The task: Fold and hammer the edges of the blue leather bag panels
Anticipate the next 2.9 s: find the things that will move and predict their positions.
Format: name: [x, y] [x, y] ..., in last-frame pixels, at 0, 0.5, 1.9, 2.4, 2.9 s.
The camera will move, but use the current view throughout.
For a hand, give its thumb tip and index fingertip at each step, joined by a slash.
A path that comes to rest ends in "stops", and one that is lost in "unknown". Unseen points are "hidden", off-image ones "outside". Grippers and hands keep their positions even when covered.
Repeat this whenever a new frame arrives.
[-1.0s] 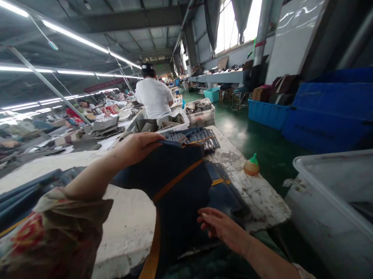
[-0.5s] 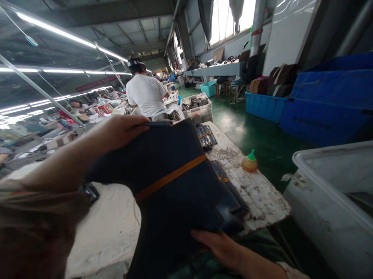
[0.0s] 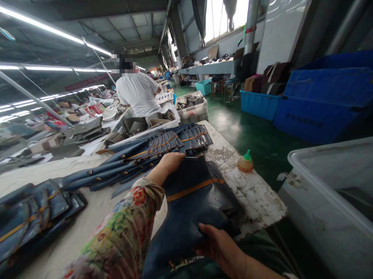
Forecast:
blue leather panel with tan stripe: [15, 229] [15, 229] outside outside [64, 271]
left hand: [183, 159]/[183, 161] [204, 203]/[206, 188] outside unknown
right hand: [199, 224]/[194, 232] [190, 237]/[187, 266] unknown

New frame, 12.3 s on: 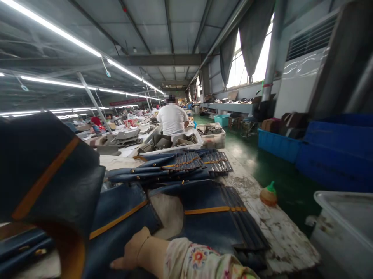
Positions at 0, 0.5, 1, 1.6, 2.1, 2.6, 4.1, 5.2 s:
blue leather panel with tan stripe: hidden hidden [192, 200] [209, 210] [205, 215] [210, 214] [210, 214] hidden
blue leather panel with tan stripe: [117, 221] [123, 221] [123, 221] [123, 221] [123, 221] [120, 222] [135, 180] [191, 186]
right hand: [109, 273]/[126, 252] [144, 204]/[154, 179] [205, 249]/[191, 264] [207, 239]/[195, 251] [201, 238]/[187, 265] [203, 225]/[200, 216] [183, 250]/[165, 221] [191, 249]/[170, 256]

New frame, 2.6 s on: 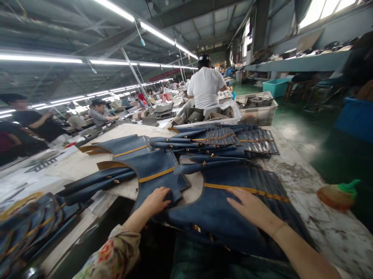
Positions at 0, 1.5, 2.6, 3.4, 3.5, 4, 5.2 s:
blue leather panel with tan stripe: [156, 177] [164, 148] [238, 161] [234, 190] [232, 191] [228, 193] [211, 189]
right hand: [228, 199]/[226, 191] [203, 220]/[189, 187] [211, 219]/[192, 216] [210, 208]/[197, 218] [211, 209]/[197, 218] [220, 214]/[215, 218] [249, 194]/[249, 192]

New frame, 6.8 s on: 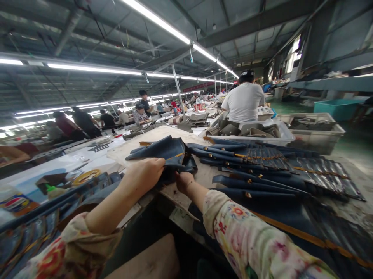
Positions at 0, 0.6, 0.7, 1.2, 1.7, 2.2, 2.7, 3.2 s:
blue leather panel with tan stripe: [163, 157] [177, 126] [184, 137] [310, 190] [293, 224] [280, 222] [277, 225] [281, 227]
blue leather panel with tan stripe: [185, 167] [187, 167] [187, 167] [189, 168] [189, 168] [189, 168] [189, 168] [173, 163]
left hand: [162, 167]/[161, 169] [122, 58]/[98, 45] [143, 68]/[124, 61] [255, 133]/[247, 129] [273, 196]/[277, 199] [255, 197]/[255, 192] [235, 191]/[236, 185] [152, 159]/[149, 160]
right hand: [173, 185]/[174, 177] [179, 196]/[179, 189] [184, 213]/[182, 200] [265, 234]/[250, 239] [267, 235]/[258, 240] [256, 240]/[243, 247] [260, 249]/[243, 260] [257, 254]/[244, 260]

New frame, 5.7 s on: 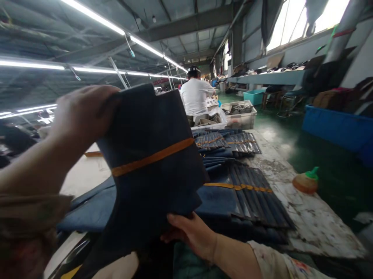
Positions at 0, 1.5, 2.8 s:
blue leather panel with tan stripe: [153, 160] [204, 192] [200, 189]
left hand: [133, 104]/[132, 98] [208, 186]/[210, 178] [188, 171]/[188, 165]
right hand: [170, 217]/[163, 216] [200, 206]/[190, 224] [208, 188]/[203, 179]

